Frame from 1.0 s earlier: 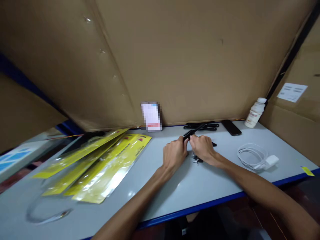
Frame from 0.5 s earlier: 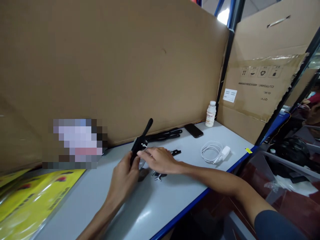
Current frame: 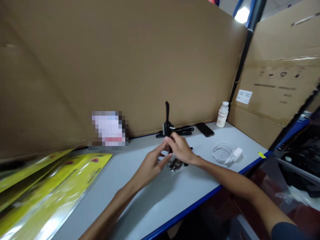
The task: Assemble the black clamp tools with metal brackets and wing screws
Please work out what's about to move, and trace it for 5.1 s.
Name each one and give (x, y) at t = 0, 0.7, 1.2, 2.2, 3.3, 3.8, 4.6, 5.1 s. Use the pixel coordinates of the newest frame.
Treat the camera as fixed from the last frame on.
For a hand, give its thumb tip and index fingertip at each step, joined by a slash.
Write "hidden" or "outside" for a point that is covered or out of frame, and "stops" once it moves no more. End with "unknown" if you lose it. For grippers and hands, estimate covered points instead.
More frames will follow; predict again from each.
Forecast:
black clamp tool with wing screw fitted: (167, 129) (162, 139) (172, 133) stops
black two-handled clamp tool: (178, 133) (178, 133) (178, 133) (188, 136) (145, 138) (154, 142) (154, 149) (154, 148)
black two-handled clamp tool: (177, 129) (177, 129) (177, 129) (187, 133) (152, 136) (164, 136) (161, 138) (161, 138)
left hand: (172, 152)/(173, 145) (137, 156)/(146, 146) (142, 155)/(151, 146) (158, 150)/(160, 148) (121, 150)/(128, 148) (132, 148)/(138, 146) (139, 152)/(140, 149) unknown
right hand: (166, 137)/(168, 142) (173, 136)/(171, 139) (187, 132)/(186, 129) (198, 140)/(199, 140) (160, 144)/(159, 142) (175, 140)/(174, 141) (239, 144)/(228, 137) (233, 154)/(227, 149)

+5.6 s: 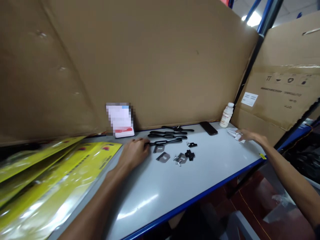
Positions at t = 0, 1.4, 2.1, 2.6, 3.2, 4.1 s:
black two-handled clamp tool: (161, 142) (151, 131) (143, 130) (145, 129) (162, 137) (167, 148)
grey slotted metal plate: (159, 149) (159, 149) (159, 149) (166, 147) (181, 127) (170, 147)
left hand: (148, 145)/(151, 143) (156, 135)/(153, 139) (139, 132)/(146, 136) (140, 131)/(147, 136) (160, 139)/(156, 147) (169, 148)/(161, 152)
right hand: (241, 139)/(236, 134) (195, 147)/(194, 143) (165, 152)/(163, 145) (165, 154)/(164, 149) (179, 130)/(182, 129) (171, 151)/(172, 151)

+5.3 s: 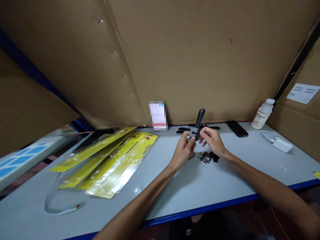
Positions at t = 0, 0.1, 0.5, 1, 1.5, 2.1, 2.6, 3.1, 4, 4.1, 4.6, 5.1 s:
black two-handled clamp tool: (195, 131) (196, 132) (195, 133) (185, 133) (187, 136) (196, 139) (197, 137) (186, 134) (193, 137) (195, 139) (197, 141) (196, 144)
grey slotted metal plate: (194, 132) (194, 132) (193, 133) (183, 131) (186, 135) (194, 137) hidden hidden hidden hidden hidden hidden
small black bracket: (213, 155) (213, 155) (213, 155) (213, 155) (206, 143) (196, 139) (197, 138) (185, 135) (191, 137) (193, 138) hidden hidden
silver wing screw: (212, 142) (212, 142) (212, 142) (212, 142) (212, 142) (212, 142) (212, 142) (212, 142) (209, 134) (205, 133) (198, 137) (198, 140)
left hand: (199, 135)/(192, 139) (199, 135)/(192, 140) (196, 134)/(193, 141) (185, 133)/(184, 138) (188, 137)/(186, 140) (196, 136)/(195, 144) (200, 137)/(196, 143) (188, 133)/(184, 139) (194, 137)/(191, 143) (195, 139)/(192, 145) (195, 142)/(194, 148) (197, 145)/(197, 148)
right hand: (198, 132)/(200, 137) (199, 132)/(200, 138) (198, 135)/(200, 139) (211, 147)/(220, 148) (205, 140)/(211, 141) (197, 133)/(203, 137) (196, 134)/(202, 142) (216, 134)/(218, 136) (210, 135)/(211, 138) (206, 134)/(207, 136) (200, 139)/(201, 141) (202, 142)/(198, 143)

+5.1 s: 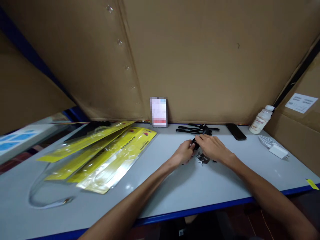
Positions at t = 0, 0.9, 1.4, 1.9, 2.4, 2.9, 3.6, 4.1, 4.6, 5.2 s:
black two-handled clamp tool: (195, 144) (198, 149) stops
left hand: (196, 145)/(196, 148) (199, 150)/(200, 150) (199, 151)/(198, 152) (200, 150)/(199, 152) (200, 151)/(200, 151) (200, 151)/(200, 151) (201, 152)/(201, 151) (200, 152)/(199, 152) stops
right hand: (202, 143)/(198, 143) (198, 144)/(198, 144) (199, 143)/(196, 144) (197, 140)/(205, 147) (199, 145)/(197, 144) (198, 145)/(197, 144) (201, 143)/(200, 146) (195, 144)/(198, 151) (198, 142)/(202, 147) (200, 145)/(199, 148)

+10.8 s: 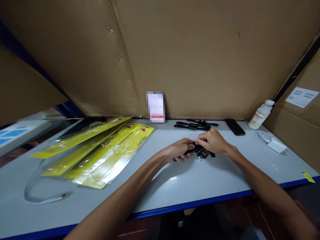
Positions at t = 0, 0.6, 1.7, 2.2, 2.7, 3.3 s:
black two-handled clamp tool: (197, 147) (193, 138) (196, 133) (197, 133) (186, 130) (192, 142)
small black bracket: hidden (192, 137) hidden hidden (185, 129) (192, 141)
left hand: (195, 148)/(196, 148) (192, 139)/(194, 140) (189, 146)/(195, 133) (188, 147)/(195, 131) (185, 132)/(185, 130) (195, 144)/(193, 145)
right hand: (196, 140)/(202, 147) (200, 132)/(199, 134) (196, 130)/(197, 138) (198, 133)/(199, 138) (219, 120)/(215, 118) (205, 137)/(203, 134)

